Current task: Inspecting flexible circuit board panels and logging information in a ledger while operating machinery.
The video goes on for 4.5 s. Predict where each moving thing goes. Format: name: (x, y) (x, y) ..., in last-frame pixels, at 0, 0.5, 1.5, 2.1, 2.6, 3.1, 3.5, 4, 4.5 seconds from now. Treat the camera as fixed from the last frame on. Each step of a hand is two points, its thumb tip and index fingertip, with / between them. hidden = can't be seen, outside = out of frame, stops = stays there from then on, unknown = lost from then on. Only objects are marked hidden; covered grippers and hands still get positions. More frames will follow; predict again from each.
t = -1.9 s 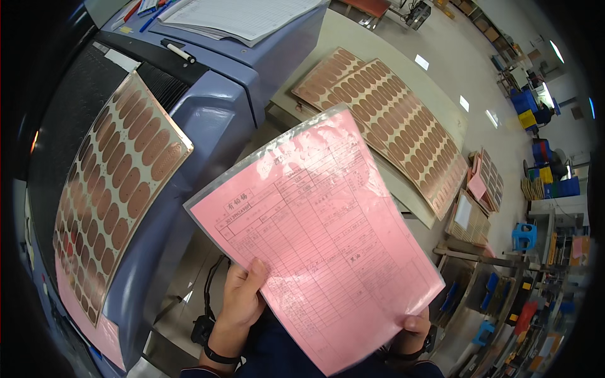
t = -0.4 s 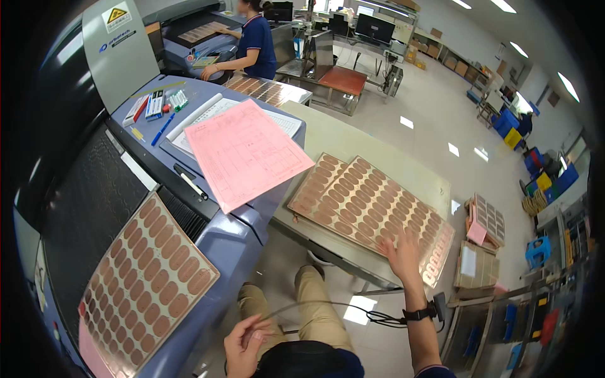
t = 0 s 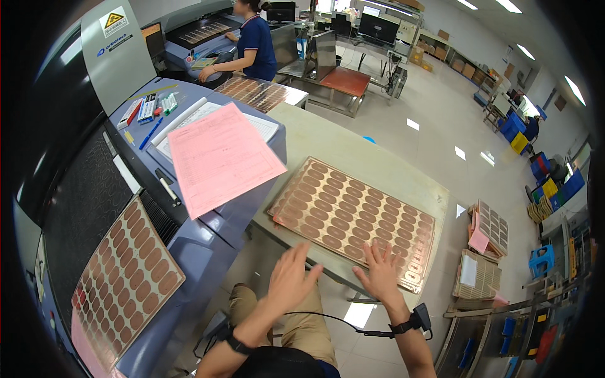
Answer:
thick stack of copper circuit panels: (354, 219) (354, 221) (349, 228) (347, 241) (358, 262) (355, 261) (362, 283) (365, 259) (373, 226)
left hand: (322, 270)/(310, 245) (306, 216)/(273, 200) (277, 229)/(263, 228) (284, 247)/(284, 244) (276, 279)/(280, 278) (289, 267)/(290, 264) (306, 310)/(309, 307) (284, 262)/(311, 270) (288, 234)/(278, 218)
right hand: (357, 268)/(370, 245) (385, 210)/(397, 195) (375, 193)/(383, 198) (375, 213)/(383, 214) (358, 324)/(375, 291) (379, 317)/(402, 293) (386, 312)/(386, 303) (427, 248)/(412, 241) (410, 218)/(402, 207)

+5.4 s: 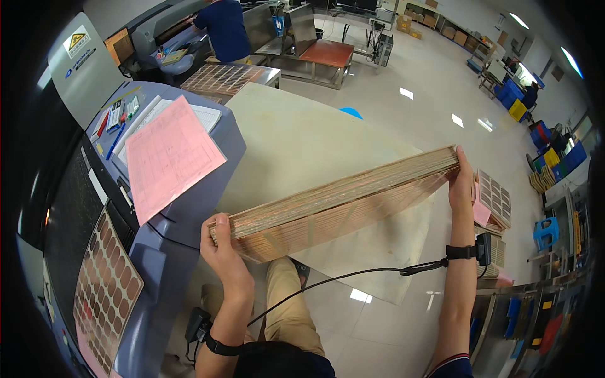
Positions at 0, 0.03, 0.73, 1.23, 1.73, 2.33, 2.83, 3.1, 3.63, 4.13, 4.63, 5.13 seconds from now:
thick stack of copper circuit panels: (340, 203) (341, 202) (343, 202) (333, 199) (324, 205) (315, 205) (314, 205) (314, 206) (313, 215) (320, 220) (324, 226) (334, 219)
oval-pattern copper panels: hidden hidden hidden hidden hidden hidden hidden hidden hidden (315, 198) (321, 194) (349, 133)
left hand: (219, 216)/(229, 213) (218, 215)/(228, 211) (217, 219)/(223, 208) (218, 221)/(226, 220) (223, 229)/(213, 203) (230, 240)/(210, 212) (229, 229)/(215, 212) (227, 227)/(214, 210) (226, 228)/(212, 206) (229, 233)/(218, 209) (235, 237)/(238, 232) (246, 232)/(251, 236)
right hand: (462, 146)/(449, 146) (462, 145)/(450, 146) (470, 148)/(455, 154) (400, 180)/(411, 148) (356, 169)/(360, 171) (347, 151)/(358, 155) (356, 167)/(367, 166) (356, 168)/(370, 170) (359, 178)/(375, 181) (355, 169)/(372, 173) (348, 157)/(358, 161) (421, 105)/(419, 102)

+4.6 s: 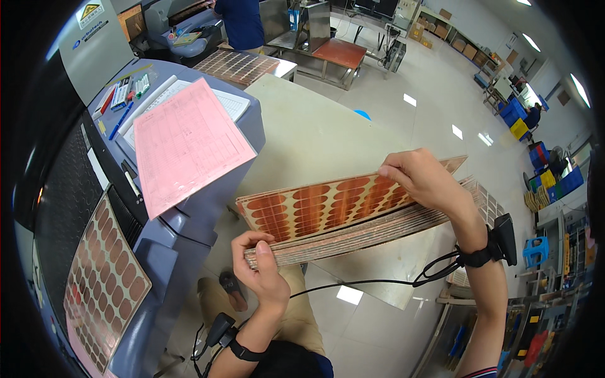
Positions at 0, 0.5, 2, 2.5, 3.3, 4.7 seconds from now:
thick stack of copper circuit panels: (354, 236) (367, 231) (372, 228) (372, 219) (376, 209) (377, 238)
oval-pattern copper panels: (340, 201) (374, 143) (205, 109) stops
rectangle-pattern copper panel: hidden hidden hidden hidden (381, 245) (364, 276)
left hand: (261, 243)/(261, 236) (273, 238)/(275, 242) (277, 231)/(276, 232) (254, 228)/(261, 234) (246, 225)/(256, 210) (293, 270)/(285, 249)
right hand: (382, 170)/(388, 174) (456, 132)/(455, 128) (135, 149)/(141, 151) (398, 253)/(435, 217) (405, 262)/(432, 229) (426, 273)/(434, 274)

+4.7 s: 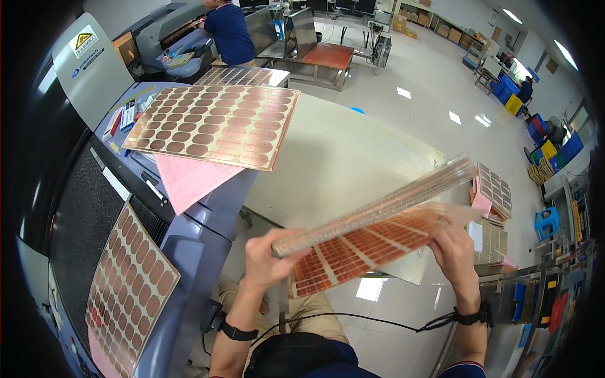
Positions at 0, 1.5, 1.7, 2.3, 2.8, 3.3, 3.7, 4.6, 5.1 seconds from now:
thick stack of copper circuit panels: (378, 210) (360, 257) (361, 257) (317, 314) (309, 315) (316, 312) (322, 288) (335, 231) (335, 231)
rectangle-pattern copper panel: (373, 250) (503, 274) (509, 238) (406, 238) (393, 248) (437, 256) (431, 260) (479, 172) (282, 94)
left hand: (308, 250)/(297, 231) (311, 298)/(320, 285) (297, 301)/(303, 283) (291, 298)/(288, 285) (311, 306)/(311, 304) (304, 310)/(306, 308) (307, 311)/(309, 306) (282, 311)/(280, 297) outside/(165, 375)
right hand: (431, 240)/(438, 239) (534, 321)/(536, 305) (543, 293)/(540, 283) (431, 313)/(432, 284) (418, 321)/(420, 297) (365, 334)/(377, 312) (359, 347)/(379, 323) (494, 266)/(503, 247) (414, 218)/(409, 192)

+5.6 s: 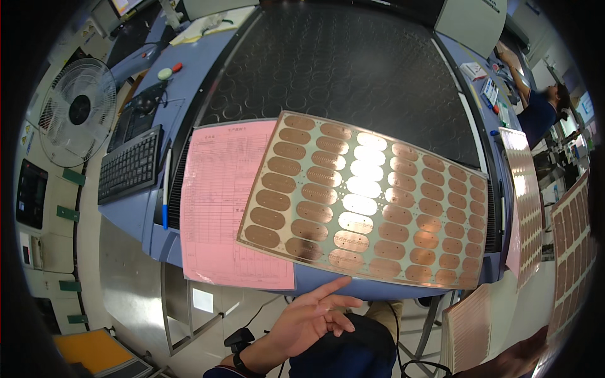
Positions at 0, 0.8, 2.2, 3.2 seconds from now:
pink process card in plastic sleeve: (227, 206) (227, 206) (227, 206) (239, 187)
oval-pattern copper panels: (369, 198) (369, 198) (525, 200) (525, 206)
rectangle-pattern copper panel: (570, 260) (564, 278) hidden (367, 84)
left hand: (321, 305)/(343, 282) (305, 312)/(325, 279) (522, 189)/(519, 194) (200, 266)/(211, 269)

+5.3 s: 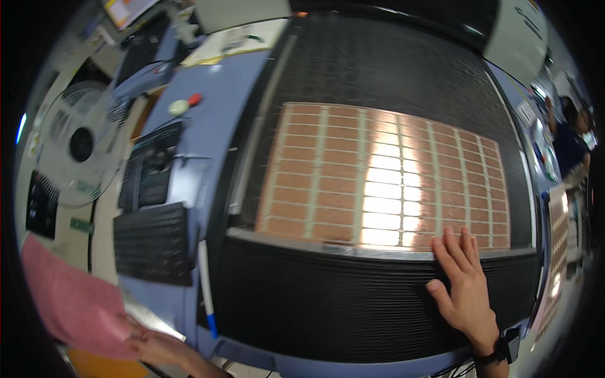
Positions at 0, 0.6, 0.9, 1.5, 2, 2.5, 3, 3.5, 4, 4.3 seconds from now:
pink process card in plastic sleeve: (76, 302) (85, 238) (88, 220) outside outside (432, 354) (424, 339) (408, 377) (132, 289) (155, 239)
left hand: (129, 332)/(124, 329) (123, 290)/(120, 280) (118, 282)/(114, 272) outside (288, 375)/(303, 367) (309, 300)/(315, 298) (307, 304)/(307, 304) outside/(266, 363) (161, 355)/(161, 339) (144, 325)/(129, 308)
right hand: (426, 285)/(440, 242) (411, 300)/(424, 258) (438, 361)/(451, 336) outside outside (464, 372)/(461, 364) (440, 362)/(436, 363) outside outside outside/(487, 371)

